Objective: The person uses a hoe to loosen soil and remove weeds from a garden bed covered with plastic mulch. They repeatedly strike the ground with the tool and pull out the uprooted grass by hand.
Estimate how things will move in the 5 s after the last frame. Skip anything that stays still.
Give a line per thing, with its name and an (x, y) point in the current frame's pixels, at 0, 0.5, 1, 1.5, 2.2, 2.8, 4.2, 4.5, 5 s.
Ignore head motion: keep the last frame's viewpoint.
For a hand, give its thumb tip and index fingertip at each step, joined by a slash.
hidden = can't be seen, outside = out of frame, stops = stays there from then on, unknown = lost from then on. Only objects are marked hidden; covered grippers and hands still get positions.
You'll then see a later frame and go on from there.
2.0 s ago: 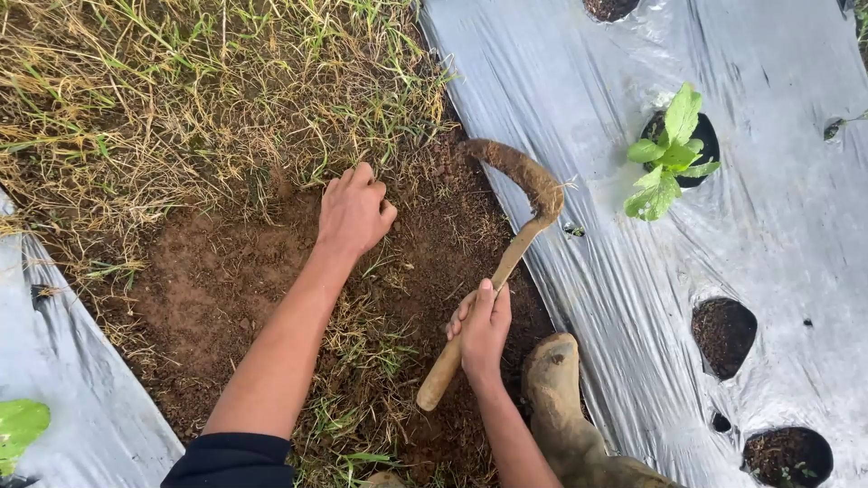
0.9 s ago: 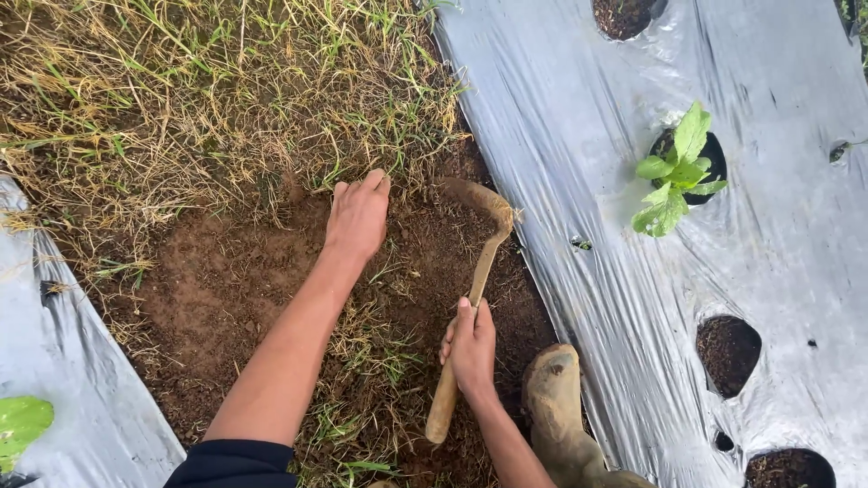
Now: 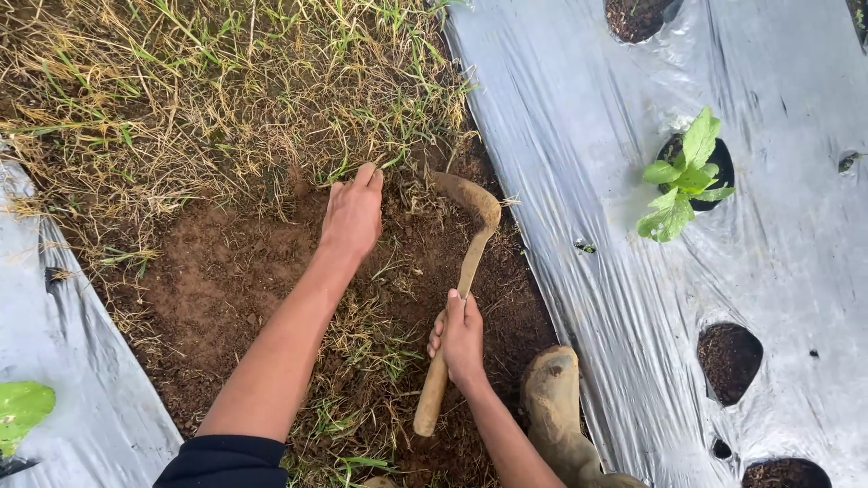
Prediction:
curved hand hoe with wooden handle: (471, 263) (512, 255) (503, 237) (488, 264) (465, 258) (456, 254) (442, 251) (461, 230) (443, 248)
left hand: (364, 212)/(376, 184) (346, 221)/(361, 186) (351, 222)/(357, 188) (344, 223)/(347, 183) (353, 199)/(346, 182) (326, 209)/(324, 194) (327, 208)/(326, 205) (314, 211)/(321, 215) (316, 210)/(322, 217)
right hand: (456, 293)/(444, 307) (494, 282)/(478, 292) (486, 265)/(474, 273) (473, 292)/(459, 303) (453, 281)/(445, 298) (443, 281)/(434, 291) (436, 279)/(425, 288) (452, 255)/(440, 265) (434, 275)/(424, 288)

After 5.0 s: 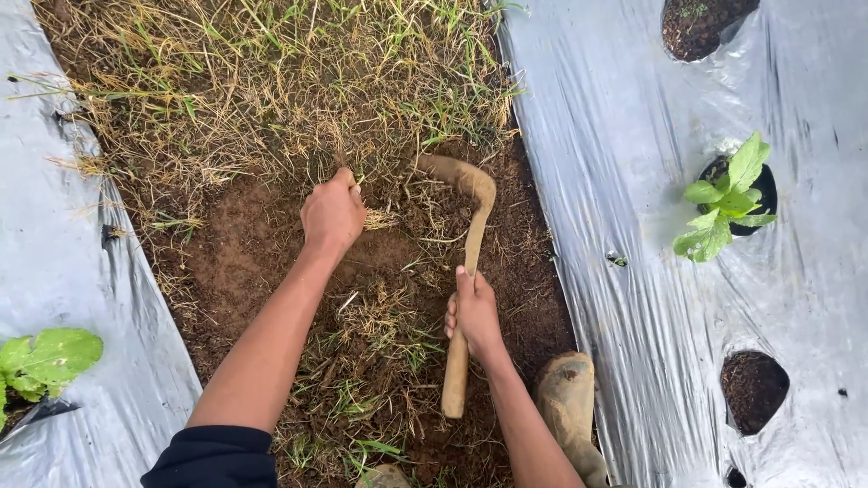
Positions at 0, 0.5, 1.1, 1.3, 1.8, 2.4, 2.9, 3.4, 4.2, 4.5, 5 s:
curved hand hoe with wooden handle: (473, 244) (466, 247) (458, 234) (461, 215) (455, 234) (443, 230) (439, 276) (428, 216) (477, 151) (434, 149) (442, 144)
left hand: (353, 195)/(357, 202) (355, 195)/(358, 200) (354, 190)/(359, 202) (352, 192)/(358, 205) (352, 193)/(359, 206) (353, 190)/(361, 204) (357, 209)/(361, 223) (350, 235)/(343, 251) (355, 264)/(343, 241) (331, 258)/(302, 229) (335, 263)/(302, 227)
right hand: (461, 269)/(450, 281) (458, 271)/(447, 287) (449, 264)/(439, 280) (449, 244)/(442, 260) (446, 264)/(441, 279) (437, 259)/(431, 274) (435, 305)/(431, 319) (430, 242)/(425, 254) (483, 184)/(488, 202) (435, 180)/(432, 194) (446, 175)/(445, 191)

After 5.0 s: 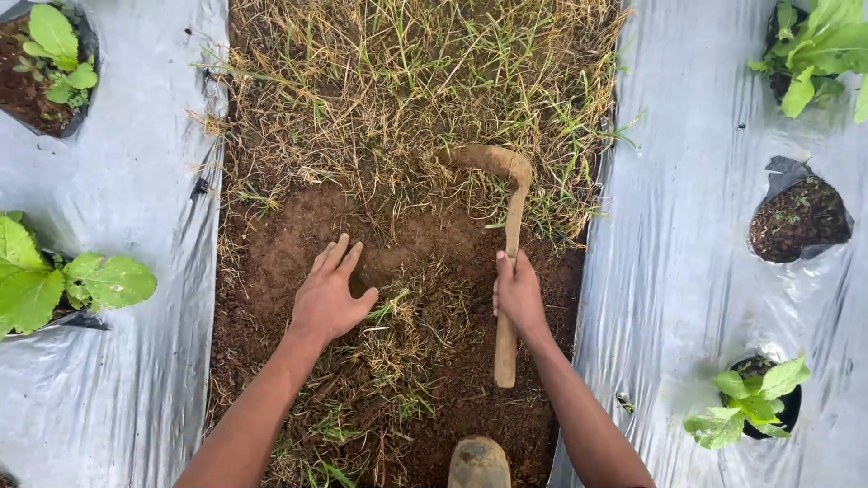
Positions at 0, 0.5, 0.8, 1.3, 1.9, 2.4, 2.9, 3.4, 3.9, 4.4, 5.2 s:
curved hand hoe with wooden handle: (513, 228) (482, 231) (482, 227) (460, 230) (474, 247) (479, 235) (469, 253) (501, 282) (455, 235) (484, 301) (415, 195)
left hand: (375, 293)/(359, 247) (377, 291)/(360, 242) (378, 289)/(359, 244) (382, 285)/(359, 244) (380, 290)/(360, 244) (380, 288)/(361, 241) (359, 254)/(344, 235) (376, 221)/(366, 210) (370, 296)/(374, 296) (349, 291)/(356, 267) (293, 209)/(291, 183)
right hand: (504, 257)/(497, 268) (473, 260)/(467, 267) (477, 254)/(472, 264) (456, 260)/(455, 264) (472, 278)/(468, 289) (474, 266)/(471, 274) (462, 284)/(463, 284) (497, 319)/(497, 328) (455, 262)/(450, 267) (499, 348)/(502, 359) (413, 229)/(414, 234)

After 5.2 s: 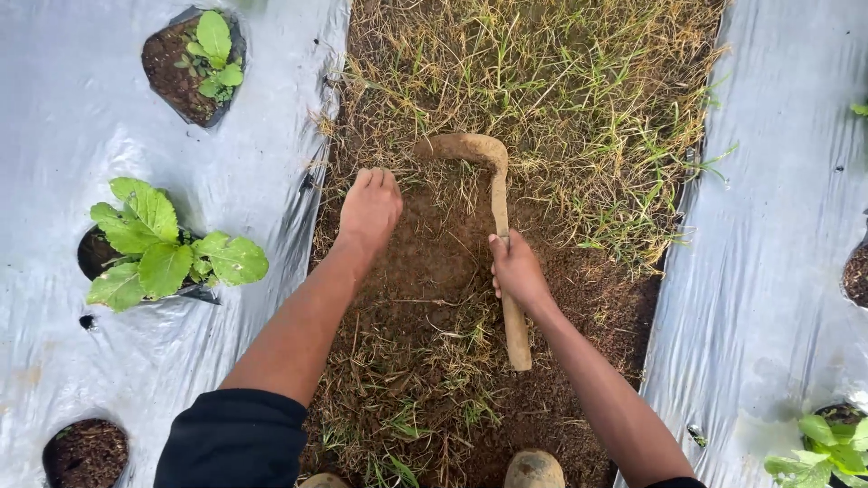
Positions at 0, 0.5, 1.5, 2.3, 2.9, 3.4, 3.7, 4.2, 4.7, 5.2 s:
curved hand hoe with wooden handle: (499, 210) (488, 253) (492, 190) (490, 199) (468, 206) (481, 218) (459, 193) (475, 202) (482, 213) (462, 203)
left hand: (384, 212)/(384, 188) (369, 205)/(378, 202) (371, 220)/(375, 216) (381, 219)/(386, 221) (385, 217)/(390, 227) (379, 220)/(390, 227) (382, 218)/(391, 224) (380, 219)/(390, 222) (375, 219)/(385, 223) (380, 223)/(388, 230)
right hand: (495, 242)/(492, 247) (480, 284)/(482, 290) (485, 223)/(487, 234) (488, 235)/(492, 239) (468, 241)/(471, 242) (482, 252)/(484, 263) (460, 229)/(458, 235) (474, 235)/(477, 243) (485, 247)/(486, 254) (464, 238)/(468, 244)

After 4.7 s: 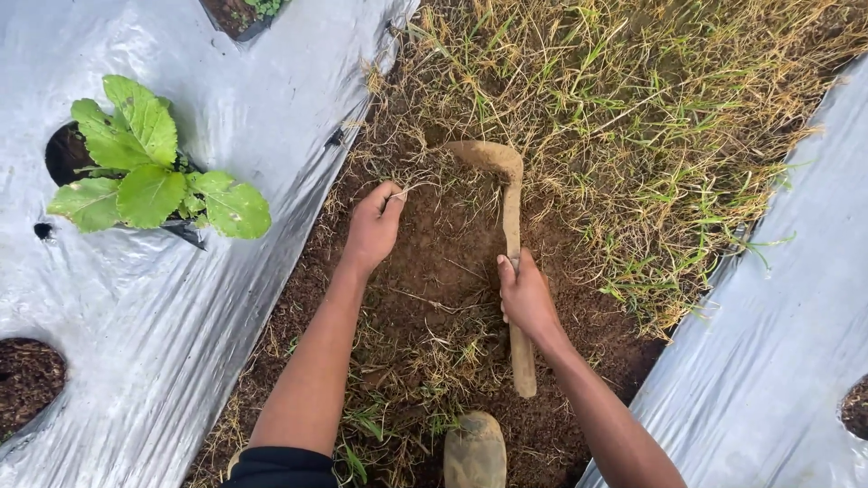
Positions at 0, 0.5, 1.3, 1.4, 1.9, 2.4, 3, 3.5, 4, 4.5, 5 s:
curved hand hoe with wooden handle: (511, 228) (494, 210) (471, 254) (484, 261) (530, 212) (504, 204) (568, 238) (555, 223) (541, 247) (540, 260) (511, 226)
left hand: (399, 202)/(408, 210) (402, 206)/(409, 217) (376, 206)/(376, 209) (386, 201)/(387, 206) (382, 188)/(381, 171) (424, 234)/(422, 225) (442, 262)/(443, 246) (412, 195)/(404, 207) (403, 201)/(408, 212) (400, 203)/(409, 213) (401, 211)/(408, 218)
right hand: (504, 265)/(501, 270) (486, 249)/(487, 255) (478, 300)/(478, 297) (490, 307)/(486, 315) (519, 251)/(512, 260) (497, 238)/(490, 238) (554, 276)/(546, 281) (537, 257)/(527, 263) (531, 284)/(526, 293) (532, 298)/(528, 307) (506, 265)/(502, 275)

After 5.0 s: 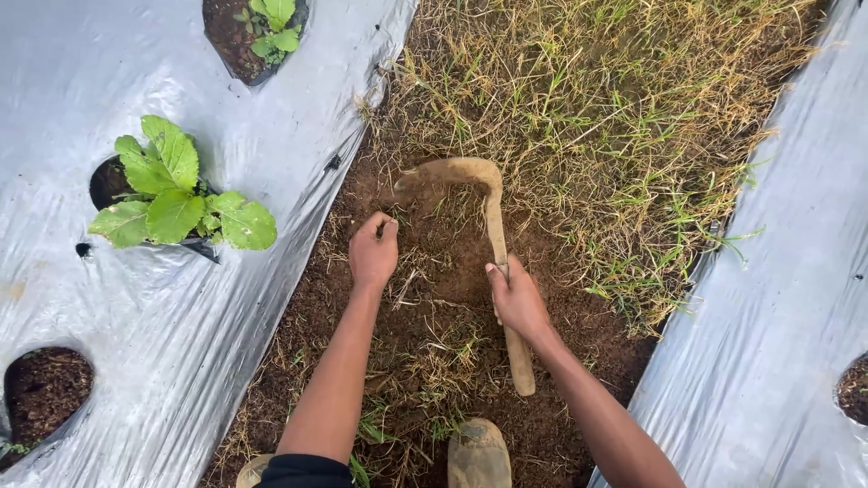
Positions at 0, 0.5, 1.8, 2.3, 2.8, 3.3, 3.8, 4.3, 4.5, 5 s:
curved hand hoe with wooden handle: (495, 235) (522, 290) (558, 263) (552, 278) (514, 311) (520, 315) (473, 231) (522, 295) (526, 296) (546, 343)
left hand: (393, 227)/(401, 234) (406, 250)/(404, 263) (444, 267)/(445, 271) (433, 262)/(430, 257) (419, 250)/(416, 227) (408, 252)/(410, 234) (381, 276)/(370, 252) (433, 306)/(419, 260) (429, 324)/(433, 297) (452, 285)/(446, 253)
right hand: (493, 271)/(490, 281) (527, 333)/(524, 340) (540, 296)/(533, 301) (542, 312)/(539, 321) (521, 352)/(521, 355) (527, 357)/(534, 347) (470, 266)/(465, 268) (525, 336)/(528, 344) (529, 334)/(531, 344) (553, 390)/(561, 399)

